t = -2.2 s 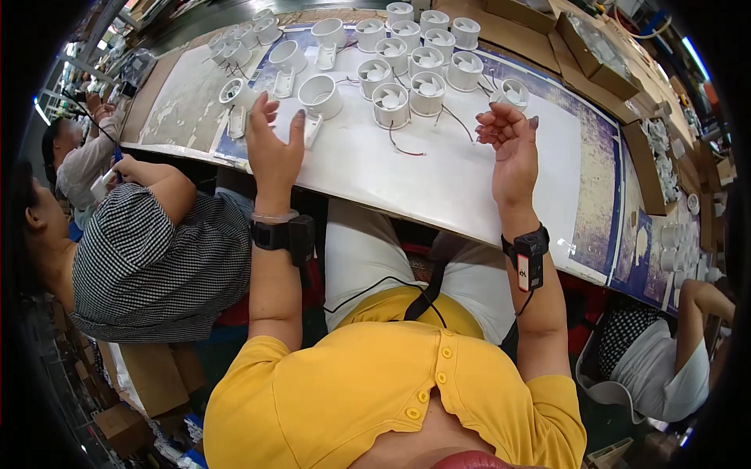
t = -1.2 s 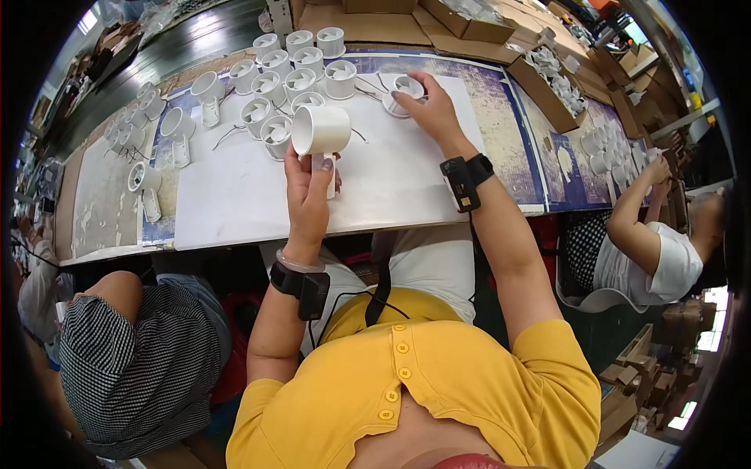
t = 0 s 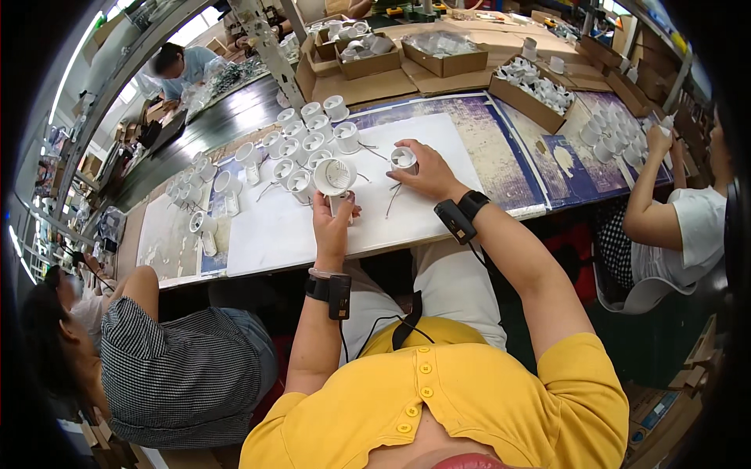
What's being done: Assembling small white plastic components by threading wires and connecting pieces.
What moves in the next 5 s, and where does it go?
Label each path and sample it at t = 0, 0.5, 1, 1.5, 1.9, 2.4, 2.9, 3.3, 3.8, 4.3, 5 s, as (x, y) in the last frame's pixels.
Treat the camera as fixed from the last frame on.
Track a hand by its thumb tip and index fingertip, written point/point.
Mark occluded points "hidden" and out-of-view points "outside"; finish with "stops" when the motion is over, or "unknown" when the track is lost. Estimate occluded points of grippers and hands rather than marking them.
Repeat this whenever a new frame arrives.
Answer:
white fan housing with handle: (334, 178) (335, 192) (355, 186) (344, 184) (346, 184) (345, 176) (361, 176) (357, 176) stops
white fan motor insert with wires: (404, 161) (407, 168) (408, 133) (391, 143) (383, 152) (378, 175) (399, 194) (387, 205) (387, 215) (382, 215) (377, 218)
left hand: (351, 197)/(337, 183) (357, 205)/(343, 186) (368, 204)/(337, 178) (361, 206)/(321, 179) (359, 206)/(322, 178) (355, 195)/(325, 173) (364, 197)/(345, 173) (362, 197)/(343, 173) stops
right hand: (392, 173)/(400, 146) (405, 185)/(407, 150) (393, 151)/(416, 114) (373, 166)/(399, 122) (366, 173)/(388, 129) (366, 195)/(386, 153) (398, 197)/(402, 164) (375, 186)/(373, 173) (369, 190)/(366, 181) (372, 188)/(369, 183) (370, 197)/(363, 192)

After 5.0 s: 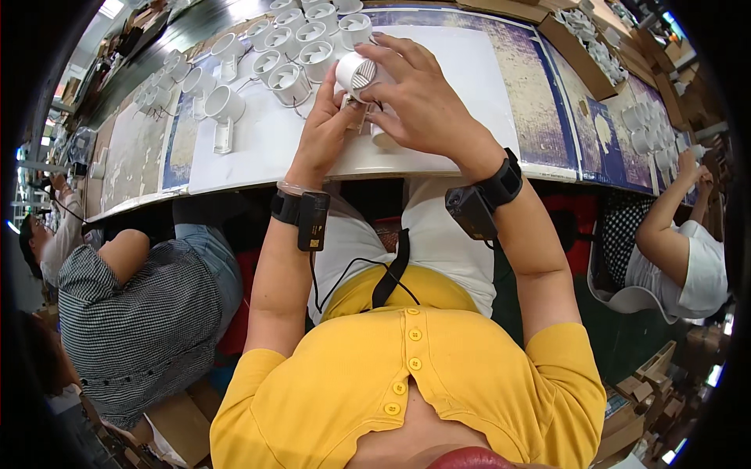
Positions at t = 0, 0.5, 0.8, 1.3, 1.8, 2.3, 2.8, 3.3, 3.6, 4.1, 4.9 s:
white fan housing with handle: (356, 74) (360, 76) (361, 76) (364, 77) (350, 75) (357, 77) (376, 95) (378, 92) (373, 91) (379, 94) (383, 96)
white fan motor insert with wires: (383, 132) (390, 126) (392, 129) (389, 127) (383, 119) (398, 81) (398, 76) (383, 67) stops
left hand: (358, 102)/(345, 68) (361, 103)/(343, 65) (360, 105)/(345, 65) (362, 104)/(343, 65) (352, 100)/(335, 65) (360, 101)/(336, 68) (374, 113)/(365, 83) (375, 111)/(364, 105) (367, 106)/(362, 104) (361, 109)/(358, 105) (366, 108)/(364, 104)
right hand: (377, 104)/(369, 97) (380, 100)/(376, 90) (379, 102)/(375, 93) (381, 106)/(378, 93) (385, 98)/(390, 72) (392, 101)/(390, 55) (398, 104)/(379, 60) (379, 89)/(365, 51) (372, 83)/(359, 51) (379, 77)/(367, 45) (382, 80)/(368, 47)

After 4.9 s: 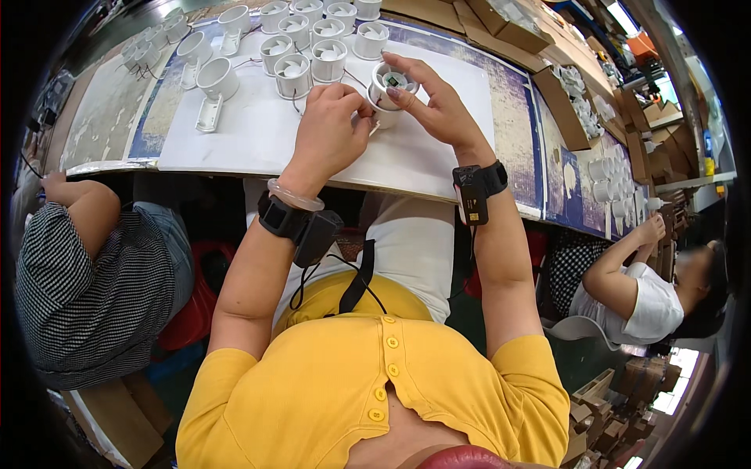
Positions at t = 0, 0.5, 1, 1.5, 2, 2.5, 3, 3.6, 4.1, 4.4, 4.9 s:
white fan housing with handle: (386, 110) (383, 113) (385, 115) (385, 115) (387, 113) (388, 118) (385, 121) (365, 108) (361, 109) (358, 106) (353, 101)
white fan motor insert with wires: (394, 82) (391, 89) (393, 87) (393, 88) (395, 92) (392, 95) (388, 99) (364, 84) stops
left hand: (365, 118)/(364, 114) (361, 123)/(362, 121) (364, 122)/(365, 119) (362, 125)/(363, 120) (360, 134)/(365, 124) (371, 80)/(391, 87) (377, 82)/(387, 86) (360, 85)/(361, 70) (357, 83)/(356, 68) (353, 79)/(357, 69) (358, 85)/(352, 69)
right hand: (391, 95)/(386, 60) (391, 102)/(384, 64) (391, 100)/(386, 66) (391, 98)/(385, 67) (397, 105)/(389, 74) (400, 90)/(375, 78) (393, 86)/(368, 81) (392, 105)/(392, 93) (381, 110)/(383, 99) (382, 116)/(377, 113) (380, 116)/(381, 123)

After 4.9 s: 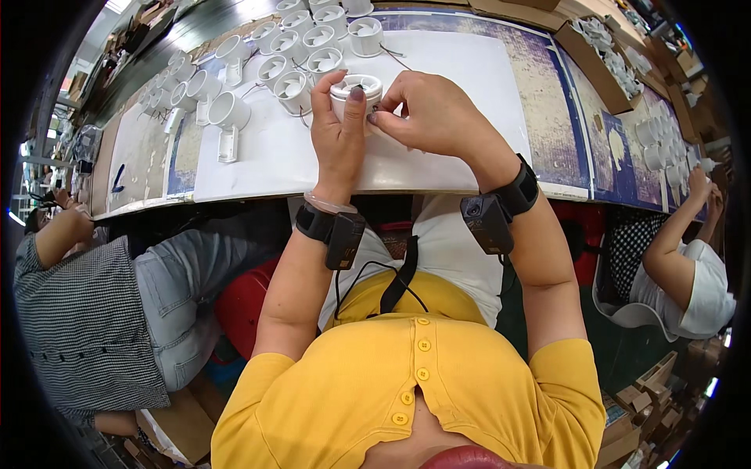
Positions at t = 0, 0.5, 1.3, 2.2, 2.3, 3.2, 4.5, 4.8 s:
white fan housing with handle: (356, 107) (361, 107) (381, 120) (393, 134) (393, 134) (389, 140) (387, 146) (388, 151)
white fan motor insert with wires: (357, 87) (365, 89) (380, 94) (391, 107) (391, 106) (390, 111) (372, 115) (392, 121)
left hand: (354, 90)/(348, 74) (383, 97)/(351, 76) (359, 90)/(370, 86) (406, 150)/(387, 99) (407, 150)/(387, 99) (417, 160)/(390, 108) (406, 160)/(395, 117) (416, 168)/(388, 115)
right hand: (387, 116)/(393, 121) (387, 116)/(403, 118) (401, 108)/(404, 110) (407, 101)/(408, 122) (406, 101)/(406, 122) (404, 92)/(397, 116) (418, 126)/(412, 128) (427, 90)/(413, 97)

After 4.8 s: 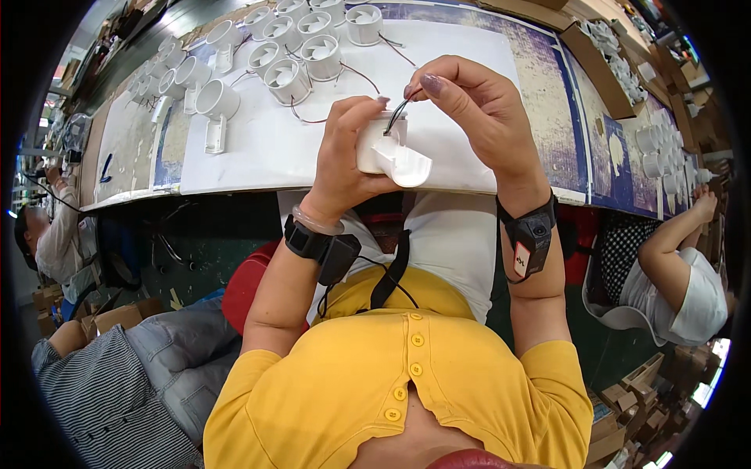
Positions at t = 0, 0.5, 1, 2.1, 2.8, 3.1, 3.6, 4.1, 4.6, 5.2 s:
white fan motor insert with wires: (388, 115) (385, 124) (391, 111) (368, 109) (377, 115) (382, 116) (391, 121) (382, 118) (365, 111) hidden
left hand: (411, 165)/(384, 110) (406, 168)/(381, 109) (423, 169)/(374, 83) (400, 161)/(351, 75) (405, 159)/(373, 111) (394, 158)/(378, 114) (401, 160)/(375, 106) (403, 161)/(368, 102) (402, 158)/(343, 81) (403, 158)/(346, 85)
right hand: (428, 85)/(412, 92) (420, 91)/(405, 93) (400, 82)/(370, 85) (388, 108)/(368, 108) (384, 100)/(377, 94) (397, 105)/(385, 88) (380, 87)/(365, 83) (381, 61)/(362, 61) (372, 97)/(352, 107) (362, 100)/(346, 111)

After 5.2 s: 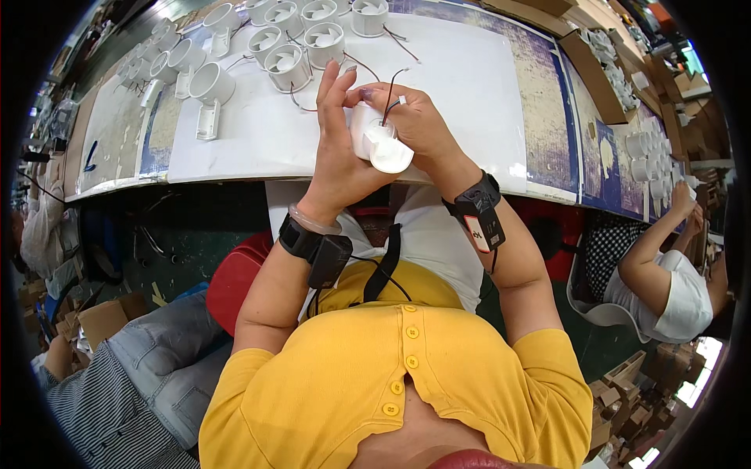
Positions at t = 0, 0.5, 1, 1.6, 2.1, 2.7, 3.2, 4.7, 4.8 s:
white fan housing with handle: (375, 134) (374, 133) (371, 119) (384, 134) (382, 128) (386, 135) (380, 123) (414, 92) (404, 92)
left hand: (402, 151)/(351, 74) (399, 148)/(352, 73) (399, 145)/(359, 75) (413, 146)/(384, 89) (410, 149)/(376, 85) (405, 143)/(358, 68) (411, 142)/(358, 68) (403, 113)/(381, 69) (414, 122)/(378, 67)
right hand: (367, 90)/(347, 101) (364, 91)/(346, 100) (379, 95)/(360, 92) (375, 99)/(369, 95) (375, 90)/(362, 86) (369, 90)/(355, 93) (368, 82)/(353, 87) (452, 55)/(420, 57) (458, 57)/(417, 55)

